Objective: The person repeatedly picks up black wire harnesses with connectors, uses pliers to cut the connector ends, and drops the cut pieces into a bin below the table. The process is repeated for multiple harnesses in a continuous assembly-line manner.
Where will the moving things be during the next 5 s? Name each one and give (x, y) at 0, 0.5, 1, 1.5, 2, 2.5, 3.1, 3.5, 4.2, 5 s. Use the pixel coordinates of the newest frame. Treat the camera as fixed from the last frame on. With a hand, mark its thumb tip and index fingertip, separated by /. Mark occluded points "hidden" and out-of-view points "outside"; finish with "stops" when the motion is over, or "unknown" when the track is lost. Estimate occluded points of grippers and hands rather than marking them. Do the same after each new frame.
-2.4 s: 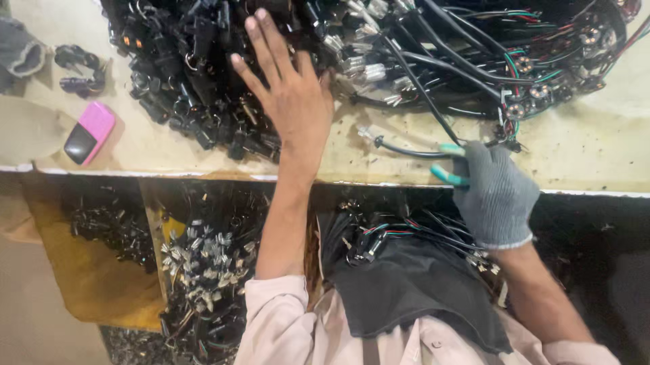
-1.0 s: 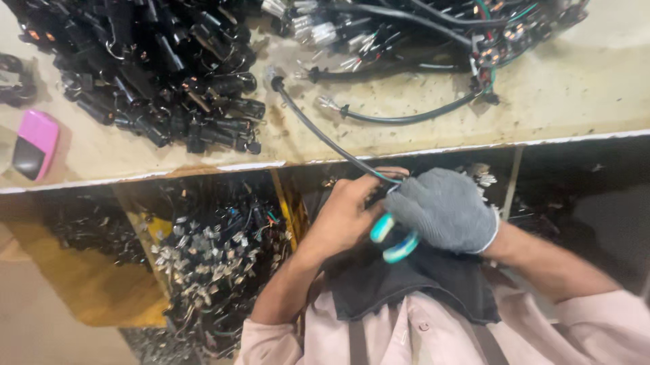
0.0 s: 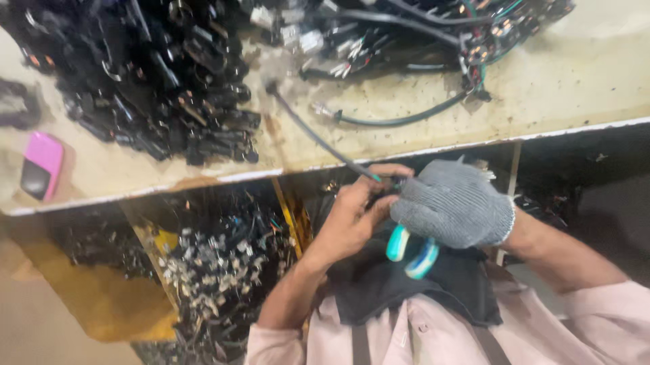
teal-handled pliers: (412, 246) (545, 171) (472, 117) (455, 140) (451, 149) (462, 160) (528, 146) (444, 75) (458, 150) (429, 182)
black wire harness: (320, 140) (338, 159) hidden hidden hidden hidden hidden hidden hidden hidden
black wire harness: hidden hidden (404, 42) (374, 73) (378, 66) (378, 75) (392, 114) (430, 239) (424, 226) hidden
black wire harness: (404, 121) (404, 121) (404, 121) (404, 121) (404, 121) (404, 121) (404, 121) (404, 121) (359, 108) (323, 120)
black ignition lock barrel: (384, 193) (390, 213) hidden hidden hidden hidden hidden hidden hidden hidden
black ignition lock barrel: hidden hidden hidden (300, 150) (364, 182) (380, 183) (388, 207) (376, 221) (357, 243) hidden
black ignition lock barrel: hidden hidden hidden (282, 91) (282, 91) (282, 91) (282, 91) (282, 91) (368, 188) (383, 194)
left hand: (400, 198)/(407, 174) (410, 224)/(405, 190) (290, 174)/(296, 147) (304, 158)/(307, 130) (368, 189)/(373, 170) (388, 185)/(398, 167) (411, 221)/(415, 189) (356, 221)/(375, 187) (381, 202)/(373, 179) (394, 187)/(395, 171)
right hand: (415, 217)/(408, 209) (489, 192)/(489, 190) (460, 80)/(450, 49) (474, 136)/(466, 106) (462, 145)/(459, 124) (432, 155)/(437, 137) (483, 176)/(464, 150) (451, 85)/(462, 61) (452, 136)/(450, 116) (411, 193)/(412, 184)

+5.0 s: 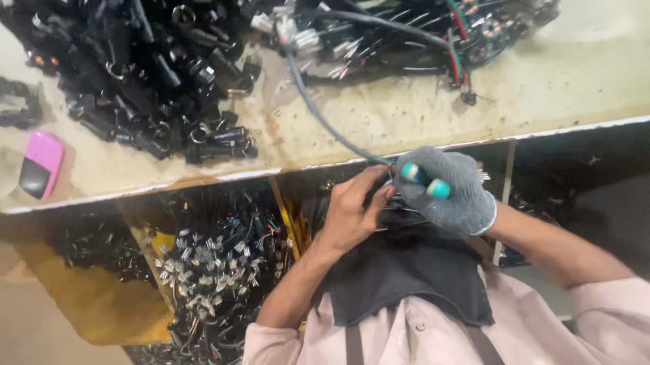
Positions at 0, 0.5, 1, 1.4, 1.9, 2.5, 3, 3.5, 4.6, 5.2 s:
teal-handled pliers: (424, 181) (412, 229) (540, 169) (427, 78) (424, 105) (415, 207) (540, 170) (448, 37) (404, 121) (454, 99)
black wire harness: (320, 120) (312, 127) (323, 137) (419, 210) hidden hidden hidden hidden hidden hidden
black wire harness: (391, 26) (391, 26) (391, 26) (391, 26) (381, 39) (358, 99) (351, 110) (419, 216) hidden hidden
black wire harness: hidden hidden hidden hidden hidden hidden hidden hidden (373, 31) (396, 43)
black ignition lock barrel: (378, 191) (370, 196) (384, 203) (345, 241) hidden hidden hidden hidden hidden hidden
black ignition lock barrel: hidden hidden hidden hidden (267, 101) (373, 188) (381, 200) hidden hidden hidden
black ignition lock barrel: hidden hidden hidden hidden hidden hidden hidden hidden (355, 200) (372, 181)
left hand: (390, 186)/(390, 171) (386, 199)/(392, 186) (401, 214)/(402, 184) (343, 190)/(347, 161) (288, 110)/(277, 74) (388, 190)/(393, 172) (392, 204)/(393, 182) (362, 223)/(377, 191) (358, 202)/(367, 195) (380, 185)/(391, 164)
right hand: (407, 192)/(407, 183) (411, 232)/(403, 200) (489, 186)/(473, 188) (424, 82)/(451, 71) (437, 115)/(447, 99) (405, 216)/(394, 196) (479, 186)/(473, 185) (436, 52)/(450, 32) (411, 122)/(425, 108) (418, 135)/(424, 122)

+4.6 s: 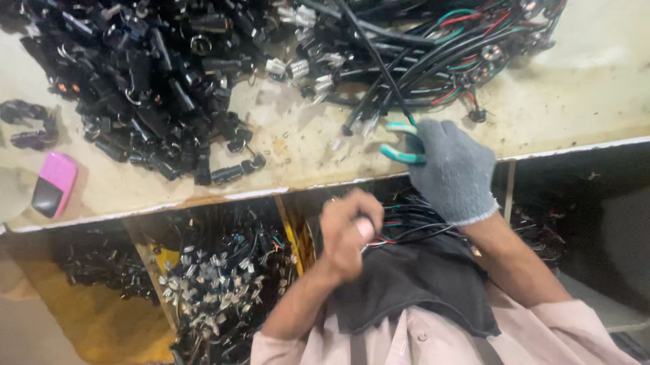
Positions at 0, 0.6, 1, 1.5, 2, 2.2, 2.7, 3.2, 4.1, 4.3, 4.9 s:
teal-handled pliers: (406, 142) (454, 122) (459, 192) (431, 166) (377, 346) (434, 108) (433, 160) (479, 144) (383, 76) (460, 76) (445, 155)
black wire harness: (376, 59) (398, 69) (339, 120) (425, 233) (430, 229) (430, 228) (430, 228) hidden hidden hidden hidden
black wire harness: hidden hidden hidden hidden hidden hidden (379, 132) (395, 127) (450, 197) (425, 249) (440, 248)
black ignition lock barrel: (361, 218) (376, 200) (374, 205) hidden hidden hidden hidden hidden hidden hidden hidden
black ignition lock barrel: (227, 174) (227, 174) (227, 174) (227, 174) (227, 174) (227, 174) (305, 217) (383, 208) hidden hidden hidden
left hand: (364, 221)/(372, 213) (384, 204)/(394, 183) (386, 207)/(387, 191) (377, 229)/(386, 189) (351, 259)/(370, 240) (247, 186)/(239, 167) (342, 217)/(322, 192) (399, 216)/(406, 191) (420, 269)/(439, 211) (349, 236)/(359, 208) (262, 133)/(212, 119)
right hand: (414, 143)/(426, 130) (420, 155)/(425, 143) (427, 193)/(424, 185) (408, 167)/(413, 157) (444, 290)/(440, 278) (452, 114)/(453, 97) (447, 159)/(434, 148) (437, 169)/(437, 154) (375, 96)/(380, 66) (475, 82)/(470, 49) (449, 133)/(457, 113)

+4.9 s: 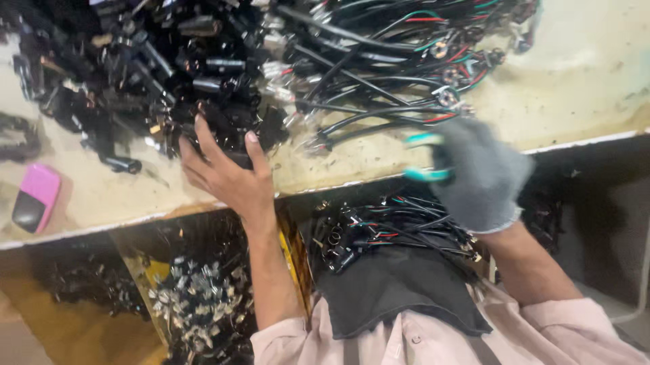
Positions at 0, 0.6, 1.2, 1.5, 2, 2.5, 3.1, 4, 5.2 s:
teal-handled pliers: (429, 157) (452, 148) (467, 102) (452, 171) (430, 191) (521, 179) (404, 85) (427, 138) (423, 117)
black wire harness: (391, 126) (383, 132) (368, 131) (362, 139) (357, 143) (353, 156) (440, 259) (427, 250) hidden
black wire harness: hidden hidden hidden (373, 140) (373, 140) (373, 140) (373, 140) (363, 136) (394, 231)
black ignition lock barrel: hidden hidden (252, 181) (359, 210) (374, 211) (376, 225) hidden hidden hidden
left hand: (250, 140)/(199, 127) (261, 159)/(240, 153) (262, 206)/(251, 174) (370, 225)/(370, 196) (391, 219)/(384, 191) (387, 237)/(388, 211) (374, 249)/(382, 208) (374, 222)/(374, 200) (341, 242)/(341, 225)
right hand: (432, 136)/(438, 116) (442, 143)/(448, 122) (440, 132)/(447, 112) (420, 190)/(424, 182) (400, 195)/(405, 189) (457, 201)/(458, 198) (415, 86)/(419, 73) (421, 153)/(431, 136) (404, 106)/(410, 96)

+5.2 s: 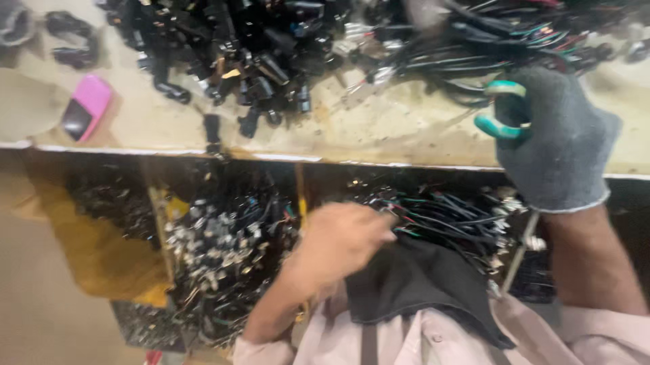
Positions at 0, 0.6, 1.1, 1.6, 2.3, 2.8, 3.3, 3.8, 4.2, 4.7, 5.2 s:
teal-handled pliers: (505, 109) (482, 102) (493, 139) (481, 157) (536, 216) (536, 46) (474, 135) (483, 149) (452, 223) (646, 197) (450, 82)
black wire harness: hidden (414, 105) (418, 122) (427, 99) (365, 153) (477, 253) hidden hidden hidden hidden hidden
black wire harness: hidden hidden hidden hidden hidden hidden (436, 61) (451, 62) (407, 102) (410, 117) (416, 164)
black ignition lock barrel: hidden (325, 127) (332, 171) (414, 201) (408, 195) hidden hidden hidden hidden hidden hidden
black ignition lock barrel: (212, 129) (212, 129) (212, 129) (212, 129) (212, 129) (212, 129) (211, 117) (417, 186) (415, 192) (420, 205) hidden
left hand: (375, 222)/(380, 205) (314, 141)/(310, 114) (344, 174)/(337, 150) (430, 223)/(438, 191) (423, 203)/(424, 188) (381, 217)/(401, 175) (234, 126)/(220, 109) (418, 196)/(426, 172) (432, 192)/(438, 171) (435, 212)/(440, 192) (434, 260)/(457, 210)
right hand: (486, 93)/(498, 82) (492, 117)/(499, 90) (497, 143)/(500, 110) (487, 147)/(495, 136) (458, 203)/(466, 187) (554, 57)/(558, 37) (490, 153)/(485, 117) (495, 158)/(500, 131) (443, 209)/(443, 196) (489, 190)/(493, 175) (446, 91)/(453, 74)

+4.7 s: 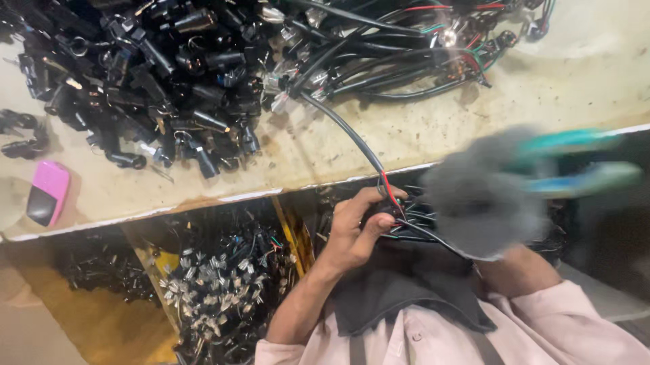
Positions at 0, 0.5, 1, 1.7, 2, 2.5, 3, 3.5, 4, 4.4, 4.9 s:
teal-handled pliers: (559, 164) (369, 96) (446, 97) (441, 135) (490, 197) (534, 190) (535, 191) (349, 82) (423, 146) (484, 117) (546, 176)
black wire harness: (350, 132) (368, 172) hidden hidden hidden hidden hidden hidden hidden hidden hidden
black wire harness: hidden hidden hidden (372, 78) (401, 96) (338, 129) (335, 145) (434, 270) (438, 257) stops
black wire harness: hidden hidden hidden hidden hidden hidden hidden hidden (360, 97) (377, 98) (322, 149)
black ignition lock barrel: hidden hidden hidden (214, 80) (380, 191) (374, 210) (376, 220) hidden hidden hidden hidden
left hand: (394, 215)/(396, 194) (406, 260)/(417, 207) (285, 151)/(285, 121) (231, 86)/(227, 73) (392, 205)/(398, 183) (386, 217)/(381, 195) (388, 231)/(391, 207) (370, 244)/(373, 205) (234, 82)/(227, 61) (389, 218)/(376, 179) (395, 217)/(390, 192)
right hand: (429, 186)/(430, 171) (369, 105)/(370, 89) (430, 94)/(423, 77) (433, 140)/(445, 99) (422, 184)/(423, 155) (414, 204)/(417, 194) (469, 207)/(475, 203) (358, 58)/(358, 51) (431, 141)/(435, 124) (432, 141)/(437, 113) (410, 216)/(413, 213)

